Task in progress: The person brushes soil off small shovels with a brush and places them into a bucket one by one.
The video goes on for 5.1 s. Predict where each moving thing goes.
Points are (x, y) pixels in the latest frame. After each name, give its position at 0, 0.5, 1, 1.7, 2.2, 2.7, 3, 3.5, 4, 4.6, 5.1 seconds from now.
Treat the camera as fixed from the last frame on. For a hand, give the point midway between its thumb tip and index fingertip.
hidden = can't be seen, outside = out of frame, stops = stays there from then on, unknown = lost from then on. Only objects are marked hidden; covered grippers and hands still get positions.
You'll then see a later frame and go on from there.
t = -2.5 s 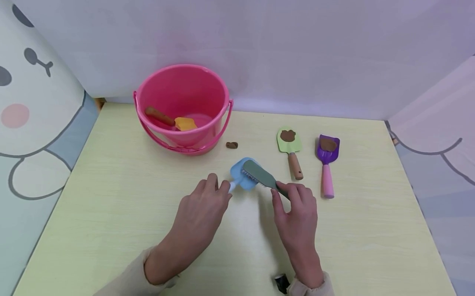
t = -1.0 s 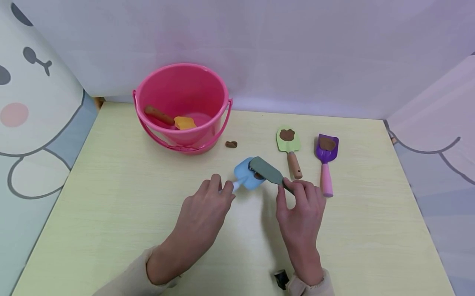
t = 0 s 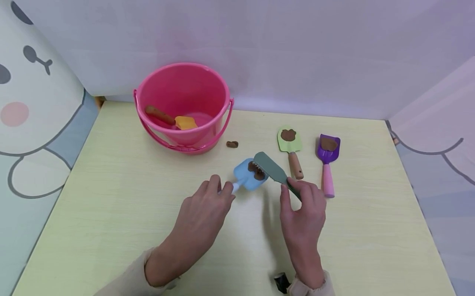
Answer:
gray-green brush: (278, 173) (269, 178) (272, 177) (276, 175) (278, 175) (274, 177) (269, 179) (269, 180) (273, 178) (277, 176) (273, 181)
long brown soil lump: (256, 171) (257, 174) (258, 177) (260, 176) (260, 173) (256, 174) (255, 173) (254, 173) (253, 172) (253, 169) (250, 162)
right hand: (289, 185) (280, 189) (283, 188) (287, 186) (291, 186) (285, 189) (281, 191) (280, 192) (284, 189) (288, 188) (285, 191)

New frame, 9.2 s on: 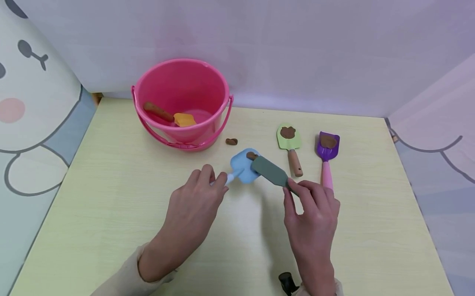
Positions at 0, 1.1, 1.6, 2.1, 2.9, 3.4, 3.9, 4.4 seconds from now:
gray-green brush: (278, 176) (272, 177) (275, 177) (283, 175) (284, 175) (285, 175) (287, 174) (290, 171)
long brown soil lump: (252, 156) (251, 156) (251, 157) (258, 156) (266, 198) stops
right hand: (288, 187) (285, 189) (287, 188) (295, 186) (297, 187) (298, 186) (300, 184) (304, 183)

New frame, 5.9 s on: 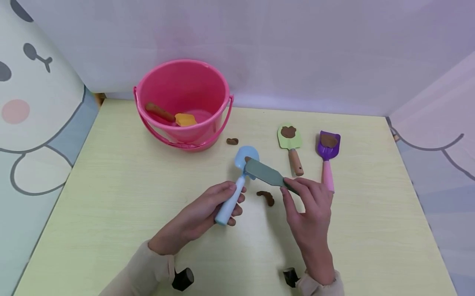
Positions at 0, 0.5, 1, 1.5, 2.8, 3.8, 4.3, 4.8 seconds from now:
left hand: (241, 192) (242, 196) (243, 196) (241, 195) (238, 191) (231, 189) stops

